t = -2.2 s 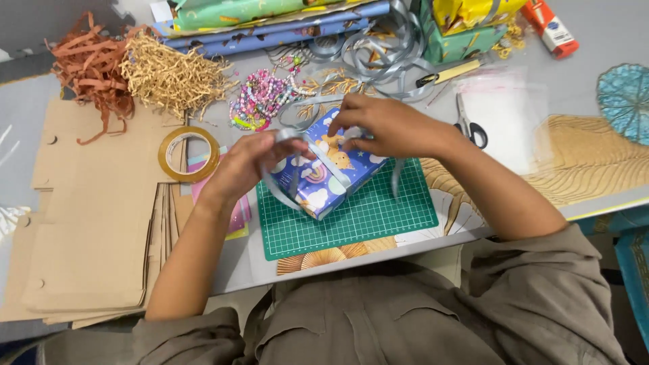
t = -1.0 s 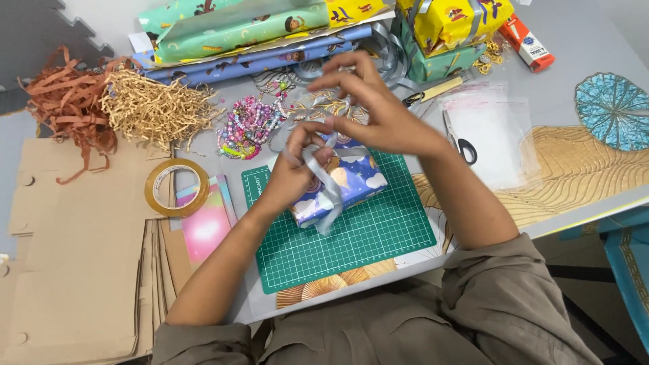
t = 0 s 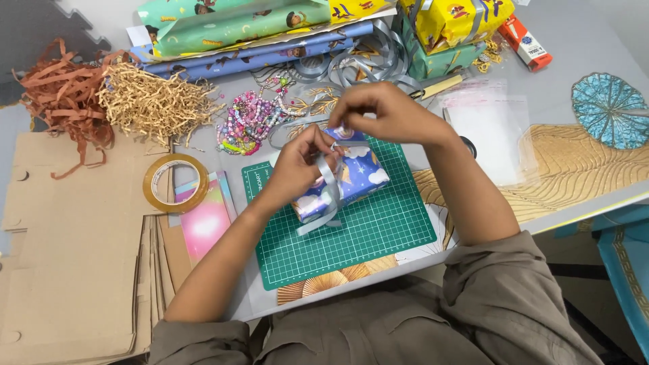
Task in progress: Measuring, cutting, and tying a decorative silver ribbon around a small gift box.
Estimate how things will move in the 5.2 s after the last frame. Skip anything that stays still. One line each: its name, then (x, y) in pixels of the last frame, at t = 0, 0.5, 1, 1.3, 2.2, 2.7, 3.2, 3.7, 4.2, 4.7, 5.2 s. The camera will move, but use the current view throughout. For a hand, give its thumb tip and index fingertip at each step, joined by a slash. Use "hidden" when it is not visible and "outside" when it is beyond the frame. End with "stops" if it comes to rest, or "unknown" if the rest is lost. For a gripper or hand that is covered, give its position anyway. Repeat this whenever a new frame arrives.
blue patterned gift box: (342, 177) (342, 177) (342, 177) (342, 177) (332, 158) (334, 157) (329, 161) (318, 160) (312, 165) (313, 167) (317, 169)
silver ribbon piece: (331, 162) (331, 158) (325, 155) (323, 151) (323, 153) (320, 152) (314, 161) (311, 159) (314, 163) (313, 163) (311, 168)
green cutting mat: (340, 214) (340, 214) (340, 214) (340, 214) (340, 214) (340, 214) (340, 214) (340, 214) (326, 211) (333, 214) (333, 214)
left hand: (340, 158)/(330, 153) (331, 145)/(327, 153) (320, 157)/(310, 159) (318, 157)/(307, 160) (317, 159)/(313, 162) (308, 154)/(304, 160) (310, 174)/(304, 170) (306, 175)/(307, 169) (310, 180)/(311, 172) (306, 181)/(305, 181) (307, 182)/(300, 185)
right hand: (345, 120)/(330, 125) (337, 139)/(331, 144) (344, 127)/(337, 128) (350, 115)/(344, 113) (322, 139)/(326, 136) (324, 122)/(329, 122) (325, 136)/(331, 131) (362, 220)/(368, 193) (385, 255)/(360, 208) (318, 153)/(322, 143) (319, 148)/(321, 140)

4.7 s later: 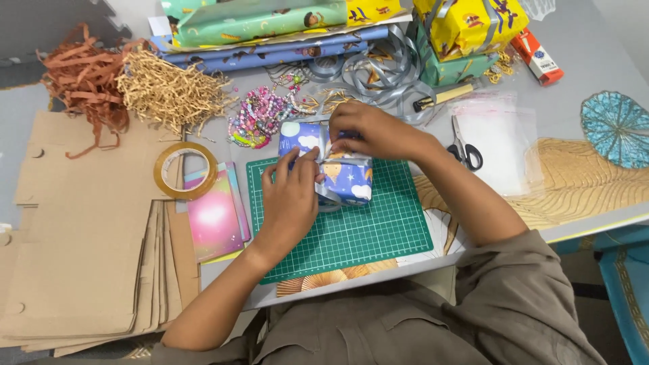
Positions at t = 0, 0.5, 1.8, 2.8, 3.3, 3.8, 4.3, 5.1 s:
blue patterned gift box: (327, 162) (331, 168) (332, 171) (340, 169) (340, 169) (339, 169) (344, 171) (344, 171)
silver ribbon piece: (324, 160) (322, 165) (323, 167) (329, 164) (328, 163) (331, 165) (333, 155) (335, 148)
left hand: (317, 177)/(316, 177) (317, 179)/(310, 181) (307, 188)/(311, 188) (296, 187)/(312, 177) (313, 176)/(320, 174) (333, 161)/(334, 163) (326, 145)/(330, 151) (325, 145)/(335, 146)
right hand: (330, 151)/(335, 142) (332, 147)/(334, 138) (340, 153)/(327, 160) (343, 149)/(334, 151) (346, 151)/(337, 160) (351, 152)/(342, 160) (347, 149)/(339, 147) (337, 140)/(331, 130)

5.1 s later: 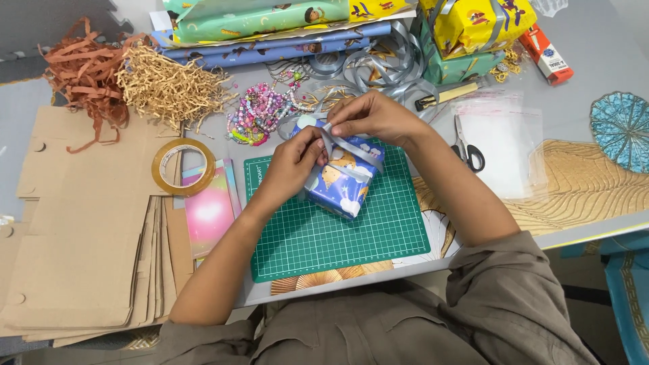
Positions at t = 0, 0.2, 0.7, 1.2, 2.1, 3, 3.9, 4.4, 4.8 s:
left hand: (320, 141)/(331, 143) (320, 142)/(330, 144) (329, 152)/(331, 149) (322, 150)/(327, 143) (322, 149)/(317, 144) (320, 152)/(318, 149) (324, 153)/(319, 157) stops
right hand: (332, 137)/(327, 127) (324, 139)/(320, 125) (322, 141)/(320, 127) (331, 154)/(322, 133) (322, 141)/(321, 138) (325, 154)/(318, 132) (341, 148)/(326, 131) (334, 146)/(324, 150) (330, 151)/(326, 143)

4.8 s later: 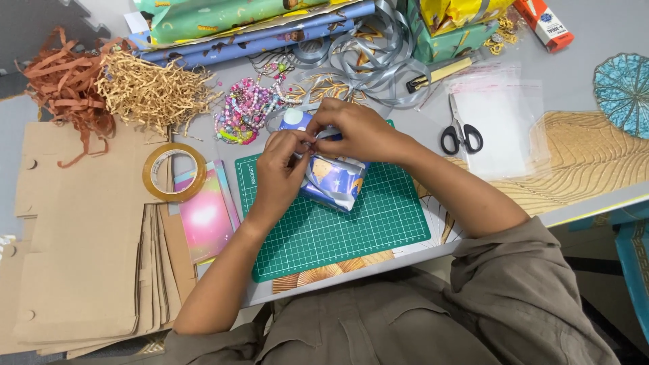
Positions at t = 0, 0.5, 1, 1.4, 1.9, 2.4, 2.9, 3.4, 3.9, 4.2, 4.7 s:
left hand: (309, 147)/(304, 157) (310, 148)/(308, 157) (311, 146)/(308, 157) (306, 154)/(303, 162) (294, 170)/(295, 175) (304, 190)/(303, 191) (292, 170)/(285, 174) (291, 172)/(278, 156) (287, 170)/(288, 176) (287, 170)/(287, 177) (283, 167)/(279, 163)
right hand: (317, 147)/(312, 138) (320, 137)/(312, 145) (316, 142)/(310, 139) (325, 124)/(325, 120) (322, 117)/(327, 113) (315, 126)/(305, 117) (316, 132)/(316, 125) (313, 130)/(312, 123) (318, 128)/(319, 123) (317, 124)/(321, 122) (318, 134)/(315, 128)

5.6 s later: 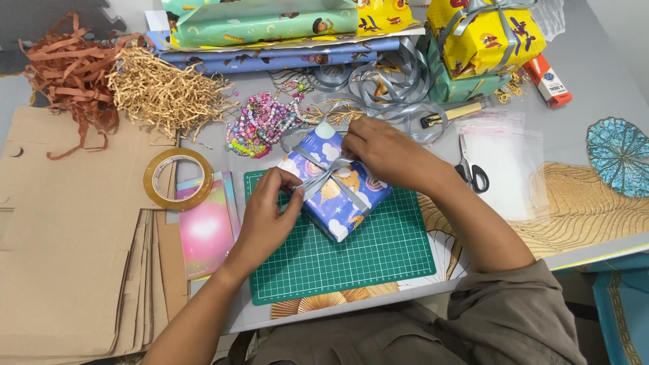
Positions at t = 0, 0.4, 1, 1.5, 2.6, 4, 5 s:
blue patterned gift box: (335, 180) (334, 174) (335, 175) (336, 175) (339, 180) (329, 205) (370, 134)
silver ribbon piece: (329, 172) (327, 168) (329, 169) (330, 167) (333, 174) (324, 197) (367, 128)
left hand: (298, 192)/(298, 186) (299, 192)/(298, 187) (302, 183)/(297, 179) (302, 192)/(299, 187) (302, 189)/(283, 162) (268, 163)/(282, 154) (315, 195)/(298, 161)
right hand: (354, 148)/(353, 148) (353, 143)/(352, 142) (348, 153)/(341, 145) (351, 148)/(352, 146) (359, 143)/(349, 122) (393, 155)/(376, 148) (420, 149)/(404, 131)

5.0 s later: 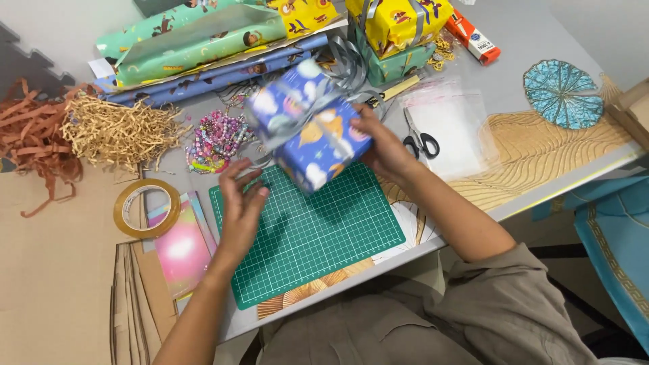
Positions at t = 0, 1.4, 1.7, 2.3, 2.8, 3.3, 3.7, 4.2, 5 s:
blue patterned gift box: (307, 124) (344, 24) (361, 12) (356, 34) (365, 46) (372, 50) (367, 52) (367, 49) (366, 44)
silver ribbon piece: (302, 119) (342, 5) outside (356, 23) (366, 34) (369, 40) (366, 41) (364, 41) (364, 35)
yellow gift box: (400, 20) outside outside outside outside outside outside stops
mint green gift box: (396, 64) (411, 56) (432, 48) (429, 52) (438, 49) (448, 45) (440, 47) stops
left hand: (265, 189)/(245, 162) (341, 19)/(328, 43) (352, 10)/(354, 25) (368, 36)/(325, 52) (362, 47)/(323, 50) (365, 57)/(336, 61) (356, 57)/(334, 60) (359, 58)/(339, 57) (366, 56)/(335, 54)
right hand: (352, 125)/(339, 114) (379, 66)/(457, 18) (406, 63)/(484, 9) (400, 65)/(478, 10) (413, 61)/(489, 4) (417, 58)/(491, 1) (411, 62)/(481, 3) (412, 63)/(478, 8) (406, 50)/outside

